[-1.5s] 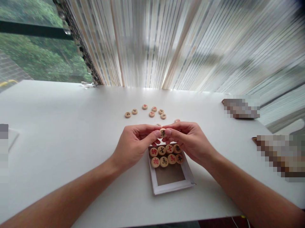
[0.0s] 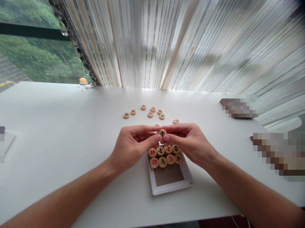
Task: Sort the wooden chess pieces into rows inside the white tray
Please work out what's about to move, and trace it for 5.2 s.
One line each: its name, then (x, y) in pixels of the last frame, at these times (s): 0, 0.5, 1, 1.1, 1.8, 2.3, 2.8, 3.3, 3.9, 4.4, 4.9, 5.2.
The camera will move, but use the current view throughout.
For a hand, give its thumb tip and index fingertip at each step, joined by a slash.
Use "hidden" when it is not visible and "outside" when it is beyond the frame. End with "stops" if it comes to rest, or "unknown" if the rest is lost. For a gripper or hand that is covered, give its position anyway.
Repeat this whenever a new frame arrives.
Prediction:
wooden chess piece with black 車 character: (162, 134) (164, 135) (160, 131) (159, 131) (161, 131) (161, 132) (164, 139) (164, 138) (164, 140) (163, 138) stops
left hand: (169, 141)/(165, 130) (164, 142)/(167, 131) (163, 137)/(160, 126) (162, 137)/(160, 126) (164, 139)/(161, 128) (163, 140)/(164, 127) (164, 145)/(169, 137) (170, 145)/(169, 136) (166, 146)/(167, 137) (169, 146)/(168, 135) (165, 146)/(169, 134) (164, 142)/(168, 134)
right hand: (161, 139)/(159, 129) (159, 144)/(161, 132) (161, 138)/(162, 126) (162, 137)/(162, 125) (160, 141)/(161, 127) (159, 141)/(159, 135) (157, 148)/(163, 144) (164, 137)/(165, 143) (159, 150)/(164, 145) (163, 144)/(162, 144) (165, 137)/(166, 147) (162, 144)/(160, 140)

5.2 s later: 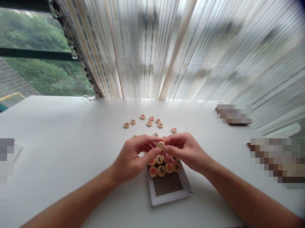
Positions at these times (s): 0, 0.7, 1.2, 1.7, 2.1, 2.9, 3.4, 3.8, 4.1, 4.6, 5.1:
wooden chess piece with black 車 character: (160, 146) (159, 149) (167, 145) (184, 160) (178, 166) stops
left hand: (162, 151)/(165, 143) (155, 150)/(160, 150) (152, 148)/(162, 145) (152, 149)/(161, 148) (153, 149)/(161, 148) (152, 147)/(161, 147) (137, 131)/(143, 130) (138, 132)/(143, 131) (138, 133)/(143, 132) (137, 134)/(142, 133) (129, 125)/(134, 123)
right hand: (160, 153)/(158, 149) (159, 156)/(156, 150) (166, 151)/(164, 145) (185, 166)/(184, 160) (180, 171)/(179, 168) (182, 168)/(181, 163) (169, 119)/(169, 121) (170, 127)/(168, 129) (170, 127)/(167, 128) (171, 125)/(166, 125) (154, 119)/(152, 118)

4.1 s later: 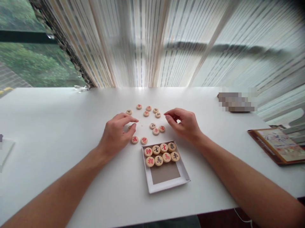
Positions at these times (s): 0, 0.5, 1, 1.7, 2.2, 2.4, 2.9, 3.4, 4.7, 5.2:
wooden chess piece with red 車 character: (139, 106) (139, 106) (139, 106) (140, 104) (155, 123) (154, 132) (155, 135) (158, 136) (157, 138) (158, 140)
left hand: (134, 124)/(138, 123) (132, 125)/(138, 124) (124, 117)/(129, 114) (124, 117)/(130, 114) (150, 129)/(151, 126) (154, 133)/(154, 131) (157, 136)/(157, 134) (155, 138)/(158, 137) (158, 145)/(161, 132) (160, 147)/(164, 141)
right hand: (167, 116)/(164, 118) (168, 115)/(163, 115) (151, 109)/(148, 108) (138, 105)/(141, 105) (153, 128)/(153, 120) (151, 143)/(153, 132) (154, 145)/(155, 134) (153, 144)/(157, 134) (154, 151)/(156, 135) (152, 147)/(158, 144)

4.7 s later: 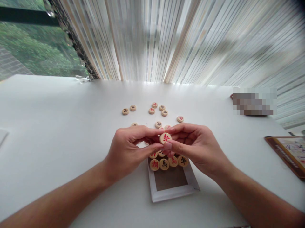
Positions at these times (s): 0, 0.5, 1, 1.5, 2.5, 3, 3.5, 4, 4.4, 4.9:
wooden chess piece with red 車 character: (165, 139) (167, 142) (166, 140) (170, 144) (163, 133) (165, 134) (166, 137) (170, 148) stops
left hand: (166, 147)/(171, 132) (169, 151)/(175, 144) (168, 146)/(170, 134) (168, 151)/(175, 141) (164, 139)/(162, 129) (164, 142)/(166, 129) (165, 146)/(169, 128) (169, 154)/(172, 145) stops
right hand: (162, 156)/(165, 136) (161, 151)/(167, 147) (164, 152)/(163, 141) (163, 155)/(167, 146) (164, 145)/(162, 129) (164, 142)/(162, 132) (163, 144)/(163, 149) (157, 160)/(169, 156) (161, 152)/(176, 159) (161, 160)/(172, 156)

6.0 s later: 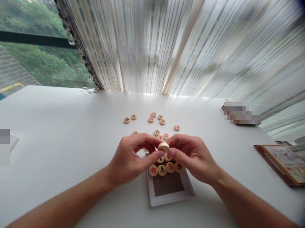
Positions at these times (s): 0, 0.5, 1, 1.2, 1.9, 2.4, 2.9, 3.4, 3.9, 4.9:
wooden chess piece with red 車 character: (163, 147) (165, 154) (167, 157) (167, 168) (156, 185) stops
left hand: (165, 154)/(165, 146) (159, 155)/(166, 157) (148, 145)/(160, 144) (147, 143)/(158, 143) (148, 143)/(159, 144) (148, 143)/(159, 144) (139, 130)/(147, 129) (130, 119)/(134, 117) (121, 112)/(123, 109) (133, 120)/(134, 120)
right hand: (163, 149)/(165, 155) (161, 159)/(160, 153) (168, 162)/(166, 157) (169, 174)/(167, 171) (159, 187)/(156, 190) (157, 188)/(154, 192) (178, 129)/(181, 134) (183, 118)/(182, 119) (181, 120)/(179, 121) (180, 121)/(178, 122)

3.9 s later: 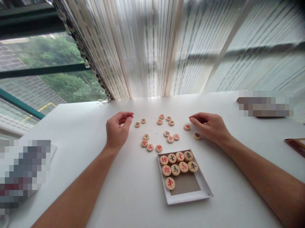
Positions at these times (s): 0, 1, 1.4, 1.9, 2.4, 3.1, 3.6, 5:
left hand: (132, 117)/(133, 114) (143, 124)/(144, 123) (149, 131)/(152, 130) (153, 134)/(157, 134) (156, 134)/(160, 135) (171, 145)/(174, 146) (171, 145)/(173, 146) (177, 147)/(176, 146)
right hand: (190, 119)/(189, 120) (190, 120)/(188, 121) (186, 123)/(185, 122) (172, 142)/(172, 138) (173, 140)/(173, 138) (171, 150)/(170, 144) (172, 148)/(169, 143) (174, 150)/(175, 145)

